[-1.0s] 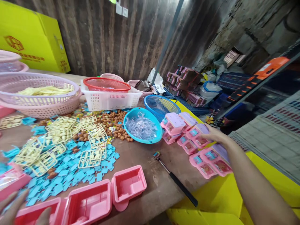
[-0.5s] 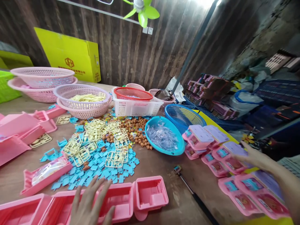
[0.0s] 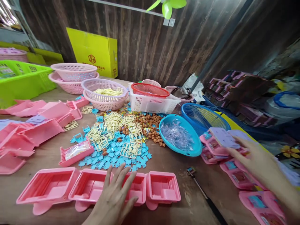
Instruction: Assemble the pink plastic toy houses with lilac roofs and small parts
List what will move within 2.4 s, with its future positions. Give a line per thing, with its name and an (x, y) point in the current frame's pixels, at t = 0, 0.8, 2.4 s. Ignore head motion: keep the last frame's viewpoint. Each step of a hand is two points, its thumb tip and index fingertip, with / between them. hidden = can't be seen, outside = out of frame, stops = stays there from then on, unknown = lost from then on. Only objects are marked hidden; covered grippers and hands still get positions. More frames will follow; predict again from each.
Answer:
bunch of cream plastic part frames: (131, 148) (134, 145) (125, 147)
left hand: (131, 191)/(137, 174) (124, 156)/(130, 143) (120, 141)/(115, 145)

